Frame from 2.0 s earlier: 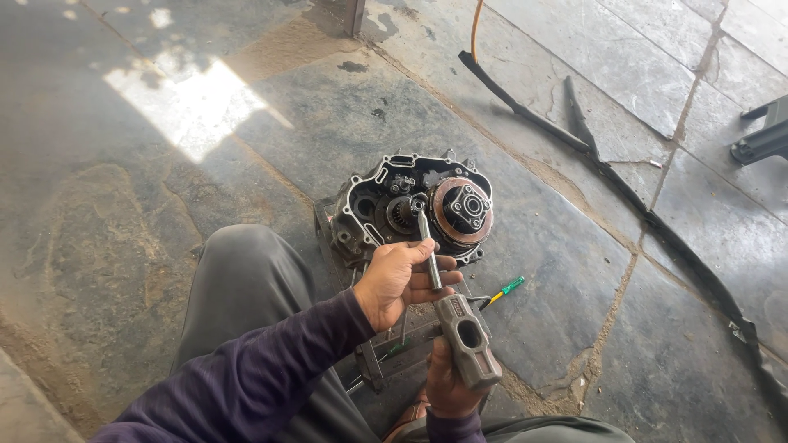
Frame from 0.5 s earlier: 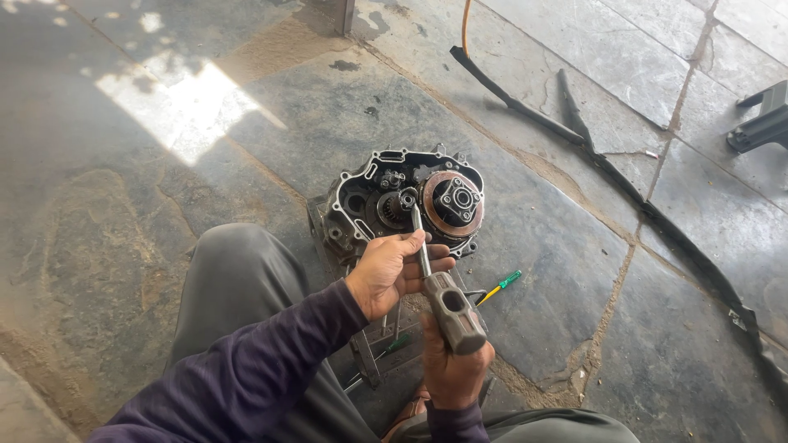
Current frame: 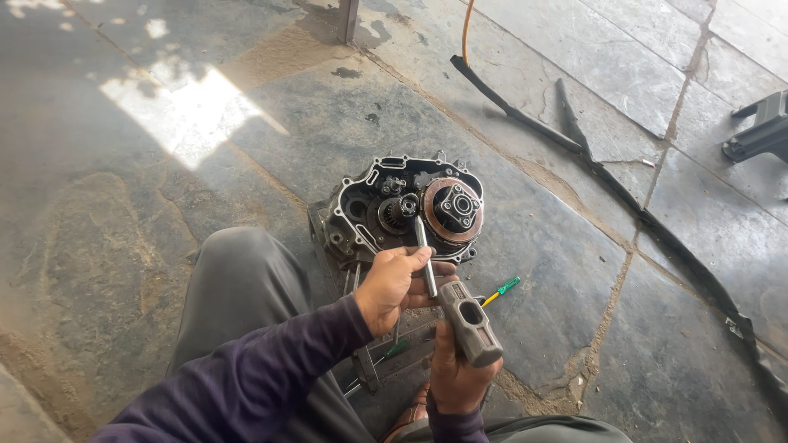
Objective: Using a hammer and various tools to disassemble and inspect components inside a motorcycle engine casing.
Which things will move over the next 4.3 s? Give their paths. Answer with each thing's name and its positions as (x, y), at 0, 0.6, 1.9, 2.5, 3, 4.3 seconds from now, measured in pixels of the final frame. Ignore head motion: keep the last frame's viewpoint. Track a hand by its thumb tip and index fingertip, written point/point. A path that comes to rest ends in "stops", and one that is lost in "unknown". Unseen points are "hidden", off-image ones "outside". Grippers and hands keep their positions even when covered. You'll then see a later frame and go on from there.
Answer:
steel-headed hammer: (469, 321) (463, 332) (476, 331) (455, 338) (446, 326) (440, 328)
left hand: (424, 246)/(439, 256) (421, 239)/(437, 255) (425, 244)/(441, 256) (421, 242)/(437, 258) (417, 239)/(435, 256) (411, 234)/(427, 244)
right hand: (443, 321)/(451, 310) (432, 334)/(443, 326) (447, 331)/(452, 319) (425, 339)/(441, 323) (419, 330)/(434, 317) (412, 332)/(428, 321)

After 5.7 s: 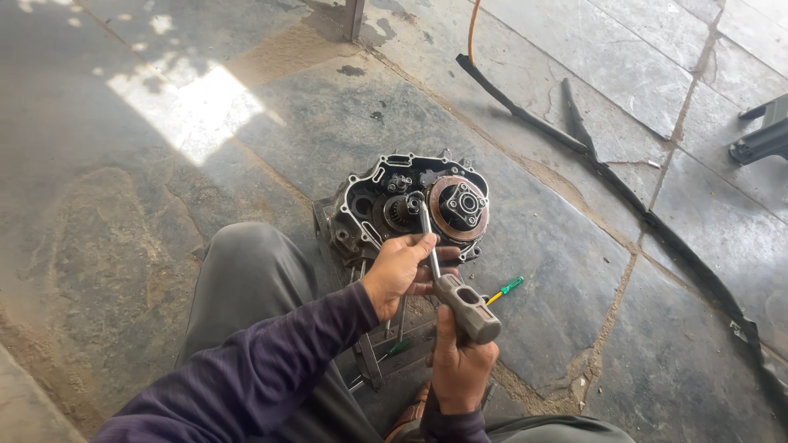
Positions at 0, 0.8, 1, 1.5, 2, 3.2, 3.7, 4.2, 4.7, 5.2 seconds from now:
steel chisel punch: (430, 241) (424, 249) (425, 246) (423, 246) (414, 243) (420, 245) (420, 243) (423, 247) (423, 248) (418, 245)
steel-headed hammer: (467, 305) (474, 314) (474, 317) (447, 331) (427, 314) (448, 334) (432, 321) (449, 323) (450, 338) (431, 333)
left hand: (429, 235)/(443, 244) (423, 237)/(439, 252) (423, 233)/(439, 253) (421, 230)/(433, 245) (412, 224)/(424, 239) (420, 231)/(432, 245) (417, 228)/(433, 244) (421, 237)/(437, 248) (420, 233)/(439, 249) (415, 229)/(428, 243)
right hand: (445, 310)/(447, 298) (449, 316)/(453, 300) (448, 318)/(453, 302) (418, 330)/(437, 322) (405, 320)/(435, 317) (418, 330)/(445, 322) (407, 321)/(430, 322) (421, 322)/(444, 318) (419, 334)/(446, 323) (404, 329)/(433, 326)

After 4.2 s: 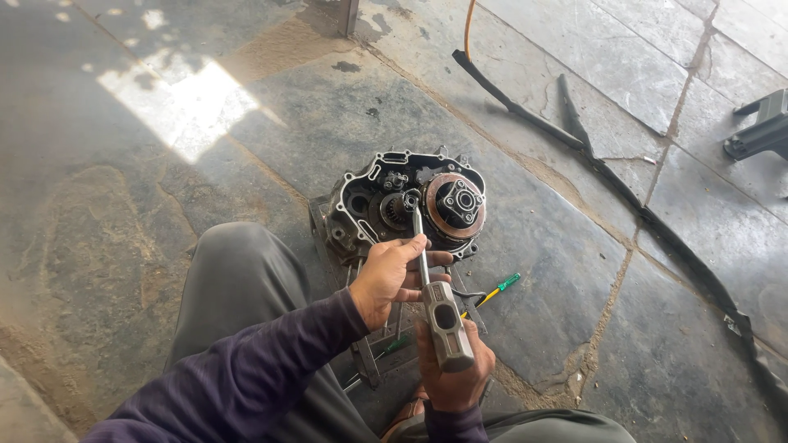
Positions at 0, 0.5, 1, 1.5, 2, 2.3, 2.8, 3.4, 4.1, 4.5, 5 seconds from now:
steel chisel punch: (421, 246) (421, 247) (415, 245) (408, 245) (412, 247) (419, 244) (420, 243) (372, 259) (404, 187) (409, 173) (430, 240)
steel-headed hammer: (447, 324) (448, 339) (428, 333) (426, 325) (418, 332) (425, 324) (440, 317) (487, 272) (499, 261) (502, 237) hidden
green-handled pliers: hidden hidden hidden hidden hidden hidden hidden hidden (504, 219) (504, 219) (513, 250)
left hand: (419, 236)/(435, 248) (418, 232)/(437, 249) (413, 228)/(426, 243) (406, 232)/(422, 243) (412, 234)/(425, 244) (417, 233)/(432, 245) (420, 231)/(436, 246) (373, 250)/(384, 254) (404, 175)/(411, 173) (405, 168)/(417, 160) (432, 231)/(439, 229)
right hand: (418, 323)/(442, 318) (416, 335)/(444, 323) (402, 330)/(430, 326) (400, 326)/(429, 319) (391, 333)/(420, 322) (400, 325)/(427, 321) (415, 320)/(433, 317) (467, 274)/(462, 273) (489, 266)/(500, 277) (492, 249)/(496, 248) (487, 308)/(486, 304)

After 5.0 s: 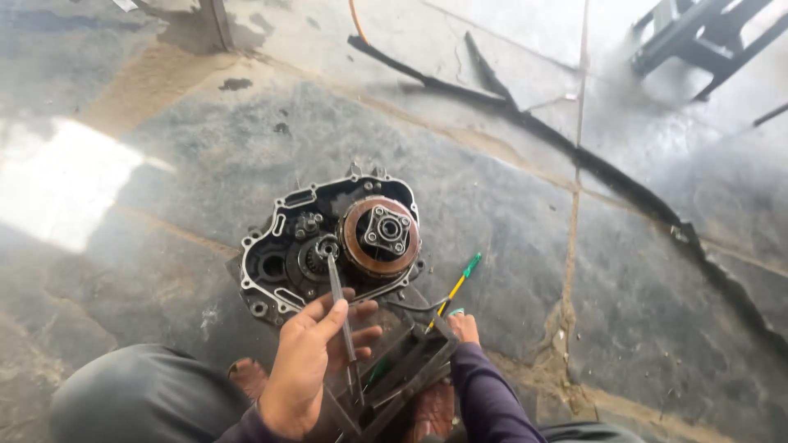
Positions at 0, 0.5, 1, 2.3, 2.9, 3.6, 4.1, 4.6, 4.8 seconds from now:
steel chisel punch: (341, 308) (362, 312) (375, 315) (385, 296) (389, 302) (388, 300) (390, 298) (373, 318) (361, 309)
green-handled pliers: (444, 293) (459, 321) (474, 349) outside outside outside outside outside outside
left hand: (340, 300)/(352, 291) (362, 302)/(375, 306) (379, 318)/(386, 309) (384, 300)/(402, 281) (388, 302)/(407, 293) (388, 300)/(405, 290) (389, 300)/(406, 288) (378, 319)/(391, 310) (363, 301)/(379, 304)
right hand: (451, 328)/(449, 323) (458, 355)/(458, 352) (487, 340)/(490, 340) (433, 353)/(460, 358) (410, 363)/(441, 367) (401, 355)/(427, 358) (405, 357)/(424, 358) (405, 356)/(430, 360) (395, 360)/(421, 369)

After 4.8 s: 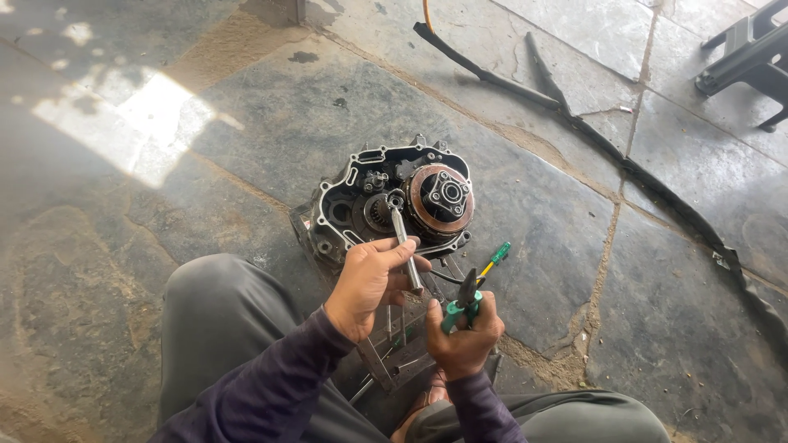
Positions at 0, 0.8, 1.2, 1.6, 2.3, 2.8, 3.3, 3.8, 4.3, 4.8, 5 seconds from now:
steel chisel punch: (406, 250) (408, 242) (407, 241) (411, 251) (407, 251) (407, 245) (409, 251) (401, 252) (402, 252) (391, 250) (389, 253)
green-handled pliers: (465, 305) (430, 303) (445, 305) (450, 312) (429, 308) (429, 303) (452, 309) (443, 322) (427, 318) (424, 327) (417, 318)
left hand: (410, 241)/(421, 247) (408, 241)/(422, 241) (406, 236)/(421, 241) (411, 244)/(425, 254) (407, 243)/(421, 252) (406, 241)/(419, 247) (410, 244)/(421, 251) (402, 244)/(413, 251) (403, 244)/(415, 252) (391, 242)/(406, 246) (387, 242)/(404, 246)
right hand: (435, 299)/(459, 306) (423, 302)/(446, 305) (426, 300)/(451, 302) (429, 301)/(455, 309) (419, 306)/(444, 310) (417, 304)/(442, 311) (423, 297)/(453, 307) (418, 306)/(450, 320) (415, 306)/(442, 313) (410, 307)/(438, 321) (410, 305)/(436, 316)

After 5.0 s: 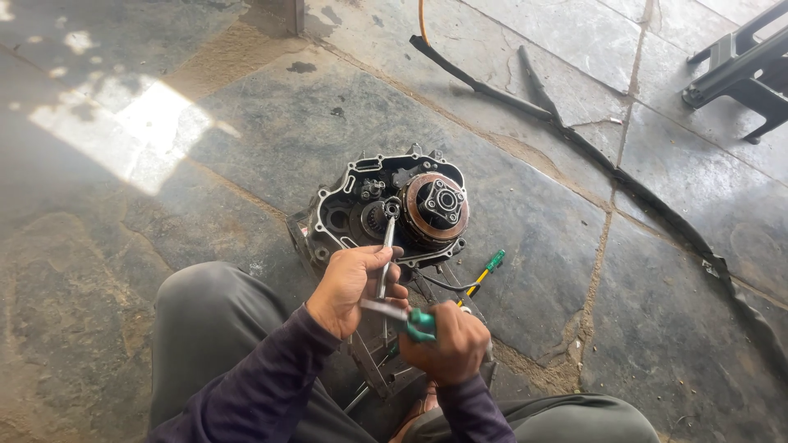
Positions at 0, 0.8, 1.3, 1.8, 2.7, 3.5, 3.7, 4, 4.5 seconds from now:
steel chisel punch: (385, 257) (387, 254) (406, 259) (414, 254) (398, 258) (391, 256) (387, 255) (388, 256) (395, 259)
green-handled pliers: (412, 321) (410, 328) (447, 326) (455, 325) (451, 335) (415, 317) (414, 337) (410, 318) (438, 333)
left hand: (383, 247)/(400, 251) (387, 245)/(403, 251) (409, 255)/(418, 260) (418, 244)/(430, 253) (402, 248)/(410, 256) (394, 248)/(404, 257) (390, 247)/(400, 256) (393, 248)/(399, 258) (401, 251)/(408, 261)
right hand: (406, 309)/(432, 320) (407, 310)/(434, 330) (431, 303)/(460, 320) (442, 305)/(465, 316) (432, 308)/(458, 325) (409, 308)/(435, 323) (404, 309)/(432, 326) (405, 309)/(432, 324) (415, 307)/(450, 324)

